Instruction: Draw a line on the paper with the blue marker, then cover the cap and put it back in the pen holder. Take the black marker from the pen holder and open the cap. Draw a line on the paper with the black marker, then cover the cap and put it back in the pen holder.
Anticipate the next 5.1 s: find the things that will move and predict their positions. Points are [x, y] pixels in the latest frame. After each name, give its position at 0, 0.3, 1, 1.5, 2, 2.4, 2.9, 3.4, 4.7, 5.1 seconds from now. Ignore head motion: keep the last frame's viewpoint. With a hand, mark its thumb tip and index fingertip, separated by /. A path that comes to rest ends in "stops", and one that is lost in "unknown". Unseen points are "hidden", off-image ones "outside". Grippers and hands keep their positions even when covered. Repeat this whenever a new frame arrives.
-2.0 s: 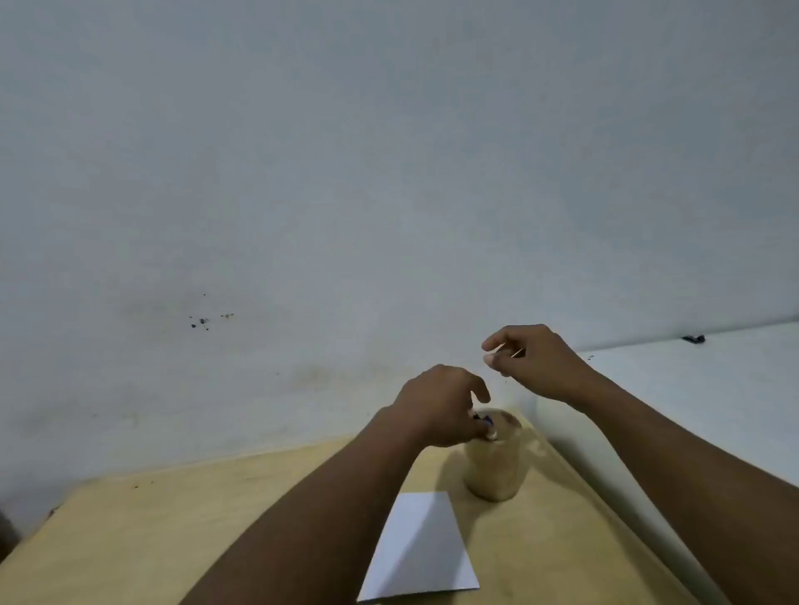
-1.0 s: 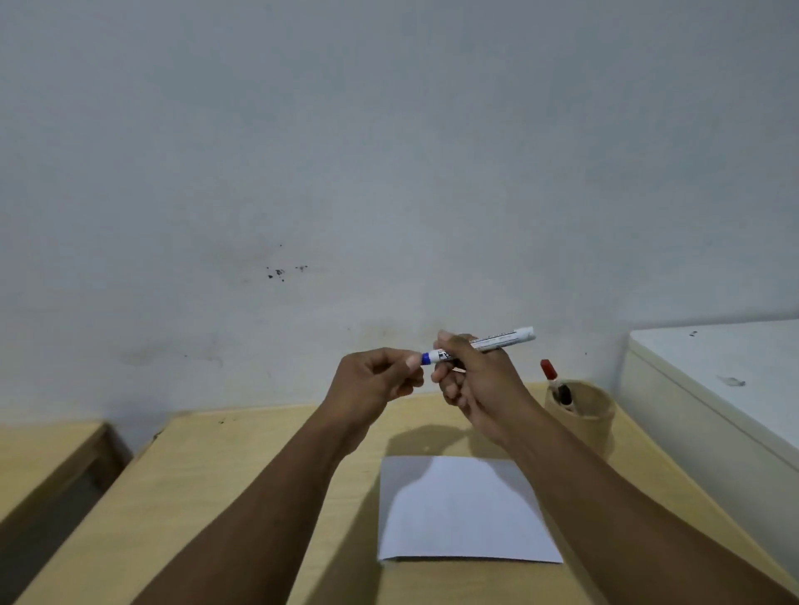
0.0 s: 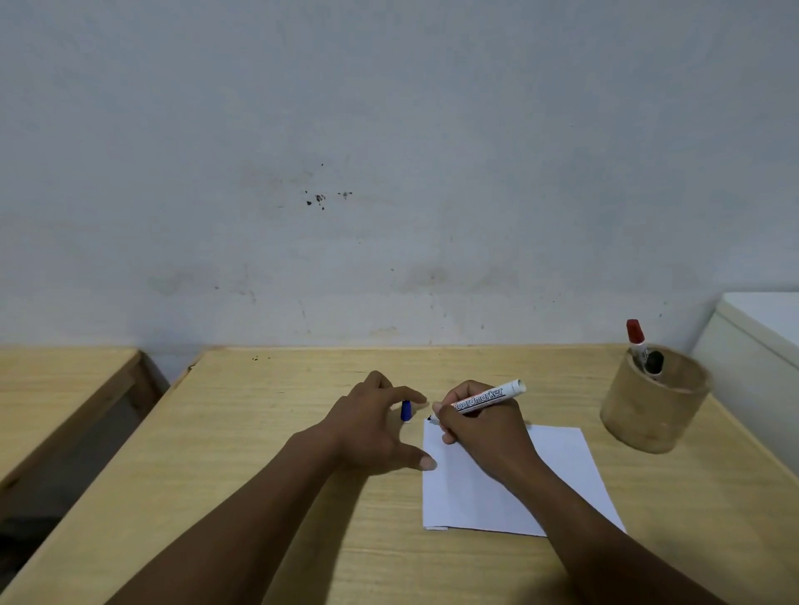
blue marker: [478, 402] [472, 400] [530, 350] [563, 329] [668, 279] [660, 368] [669, 365] [678, 362] stops
black marker: [653, 369] [653, 369] [653, 369] [653, 369] [653, 369] [653, 369] [660, 296] [543, 319] [498, 396] [564, 341]
blue marker cap: [406, 409] [412, 413] [431, 345] [499, 324] [632, 252] [671, 349] [683, 346] [695, 343] stops
black marker cap: [654, 362] [654, 362] [654, 362] [654, 362] [654, 362] [654, 362] [638, 269] [394, 339] [394, 420] [452, 331]
left hand: [434, 465]/[425, 397] [433, 466]/[419, 388] [429, 348]/[431, 350] [498, 322]/[503, 327] [640, 250]/[638, 255] [690, 356]/[683, 324] [634, 262]/[633, 263] [387, 335]/[387, 352] [431, 458]/[426, 408] [458, 326]/[449, 329]
right hand: [436, 406]/[446, 413] [432, 414]/[442, 418] [498, 344]/[489, 344] [529, 316]/[523, 323] [726, 289]/[702, 311] [708, 364]/[690, 357] [689, 301]/[661, 319] [498, 318]/[500, 320] [455, 401]/[459, 406] [533, 326]/[529, 332]

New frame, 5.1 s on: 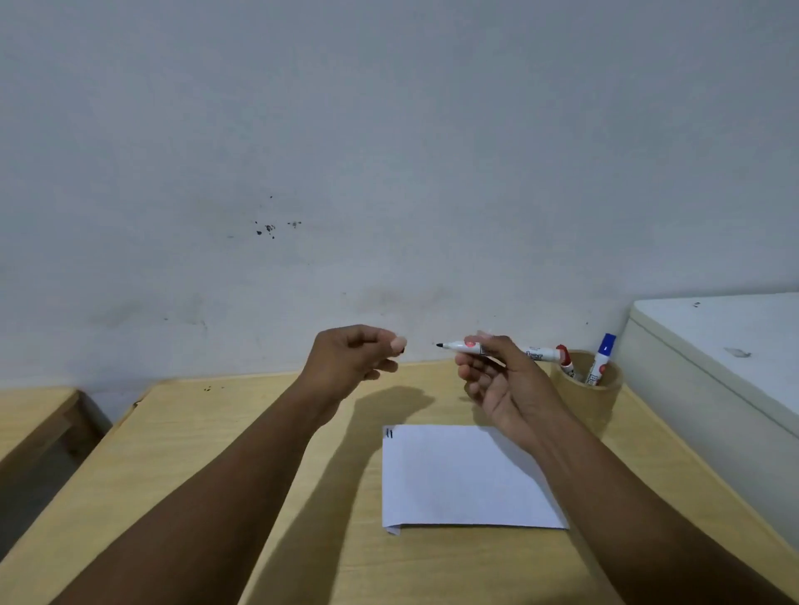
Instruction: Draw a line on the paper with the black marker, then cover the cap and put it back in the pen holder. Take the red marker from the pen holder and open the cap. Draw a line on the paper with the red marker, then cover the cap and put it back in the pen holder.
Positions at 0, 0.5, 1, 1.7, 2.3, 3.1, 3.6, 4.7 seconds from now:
black marker: [498, 351] [566, 330] [573, 339] [567, 367] stops
red marker: [568, 367] [568, 367] [568, 367] [566, 343] [425, 337] [444, 403] [439, 409] [572, 337]
black marker cap: [399, 348] hidden hidden [564, 352] stops
red marker cap: [563, 354] [563, 354] [563, 354] [560, 324] [340, 344] hidden hidden [497, 318]
left hand: [403, 343]/[396, 346] [514, 311]/[504, 324] [563, 302]/[543, 304] [557, 309]/[552, 321] [329, 337]/[338, 356] [393, 469]/[387, 417] [395, 481]/[390, 430] [490, 307]/[487, 315]
right hand: [470, 339]/[467, 344] [532, 312]/[525, 321] [642, 304]/[630, 338] [607, 313]/[595, 346] [391, 329]/[389, 333] [405, 414]/[414, 421] [400, 429]/[411, 435] [532, 324]/[525, 327]

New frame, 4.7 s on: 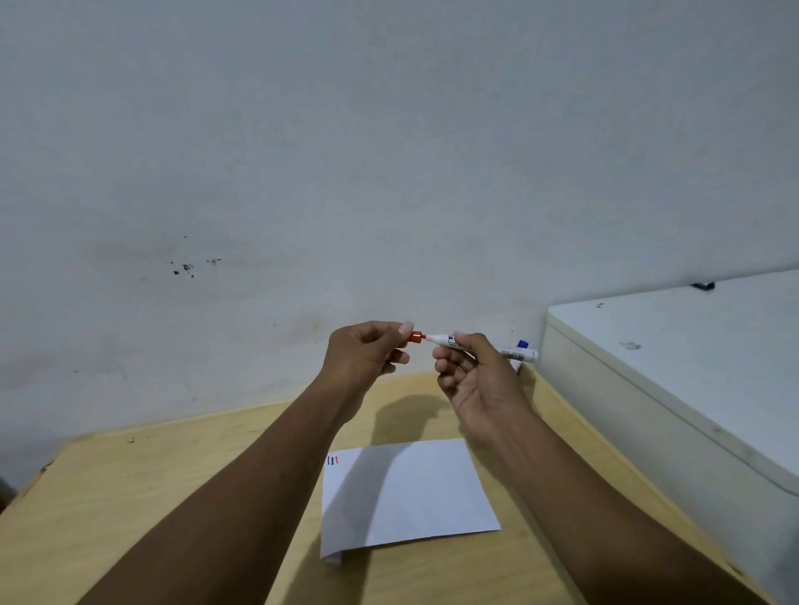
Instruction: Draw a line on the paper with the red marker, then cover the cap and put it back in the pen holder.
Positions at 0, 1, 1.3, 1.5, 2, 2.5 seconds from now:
red marker: [482, 348] [505, 378] [502, 377] [502, 377] hidden hidden
red marker cap: [415, 337] [481, 359] [500, 365] [500, 365] hidden hidden
left hand: [408, 327]/[408, 334] [498, 357]/[492, 346] [515, 345]/[494, 343] [446, 325]/[433, 320] [269, 308]/[249, 277] [275, 282]/[256, 249]
right hand: [448, 339]/[441, 343] [533, 341]/[522, 348] [536, 334]/[524, 341] [504, 313]/[491, 320] [316, 294]/[308, 261] [313, 272]/[306, 236]

